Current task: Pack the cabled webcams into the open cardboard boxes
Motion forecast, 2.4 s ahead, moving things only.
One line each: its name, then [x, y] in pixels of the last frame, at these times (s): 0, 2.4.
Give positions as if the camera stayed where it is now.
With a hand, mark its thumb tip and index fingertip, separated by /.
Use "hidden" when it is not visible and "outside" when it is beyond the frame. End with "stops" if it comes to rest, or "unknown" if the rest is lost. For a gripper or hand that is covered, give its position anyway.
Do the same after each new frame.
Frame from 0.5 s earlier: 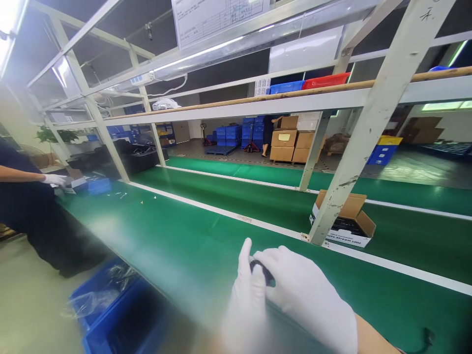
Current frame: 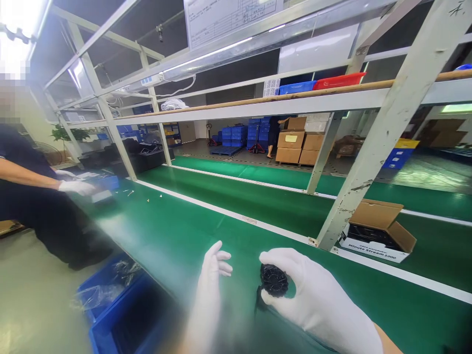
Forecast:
coiled black cable: [274, 280] [264, 265]
left hand: [213, 256]/[220, 245] [223, 273]/[230, 275]
right hand: [274, 287]/[260, 264] [243, 240]/[247, 238]

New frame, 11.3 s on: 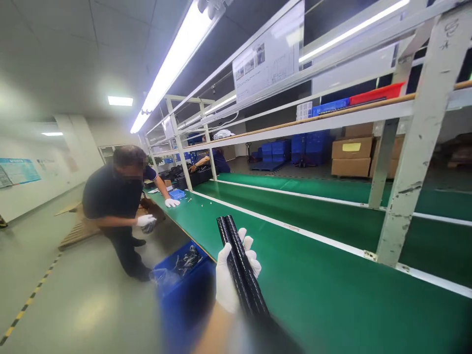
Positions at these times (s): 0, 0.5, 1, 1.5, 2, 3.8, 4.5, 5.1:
left hand: [234, 242]/[240, 231] [240, 218]/[249, 210] [246, 221]/[254, 213] [253, 226]/[260, 220] [250, 228]/[266, 221] [256, 237]/[255, 235] [254, 238]/[253, 234] [249, 239]/[249, 234]

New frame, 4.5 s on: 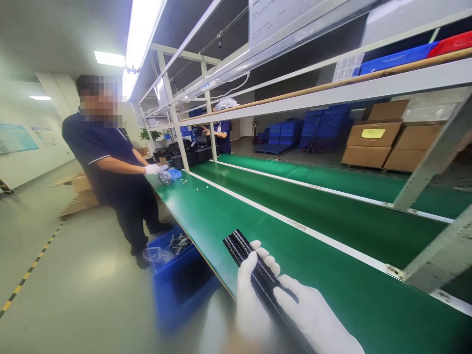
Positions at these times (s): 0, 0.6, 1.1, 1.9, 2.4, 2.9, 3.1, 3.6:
glossy black cylindrical stack: hidden [305, 307] outside outside stops
right hand: [272, 286]/[277, 306] [296, 267]/[284, 299] outside [325, 262]/[323, 277] [280, 280]/[276, 277] [280, 289]/[270, 267] [277, 285]/[270, 270] [312, 282]/[305, 303]

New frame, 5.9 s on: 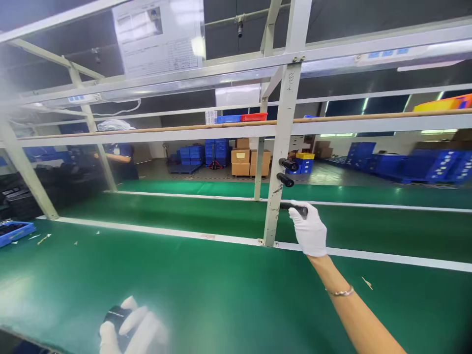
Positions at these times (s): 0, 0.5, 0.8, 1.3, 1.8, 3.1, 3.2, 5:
glossy black cylindrical stack: [294, 208] [283, 196] [282, 187] stops
glossy black cylindrical stack: hidden hidden [218, 300] [237, 301] [221, 335] [214, 330] [231, 329] [282, 194]
glossy black cylindrical stack: hidden hidden [200, 298] [166, 305] [158, 328] [161, 319] [159, 313] [258, 277]
right hand: [291, 207]/[296, 201] [280, 200]/[287, 187] [262, 250]/[259, 242] [219, 311]/[224, 323] [211, 345]/outside [195, 347]/[192, 347] [208, 347]/[213, 351] [266, 291]/[255, 281]

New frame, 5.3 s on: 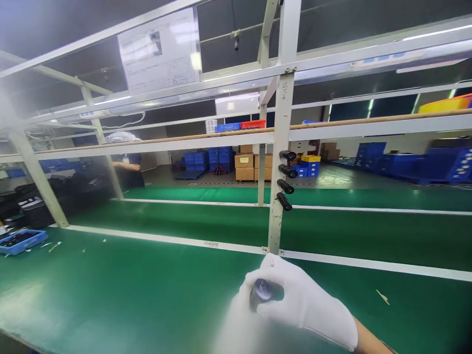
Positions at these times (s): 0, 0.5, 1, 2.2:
glossy black cylindrical stack: [261, 292] [280, 243] [281, 215] [256, 224]
left hand: [272, 302]/[262, 278] [247, 292]/[244, 286] [256, 312]/[251, 304] [251, 323]/[251, 319]
right hand: [266, 303]/[254, 303] [277, 247]/[277, 237] [278, 221]/[279, 209] [245, 280]/[248, 274]

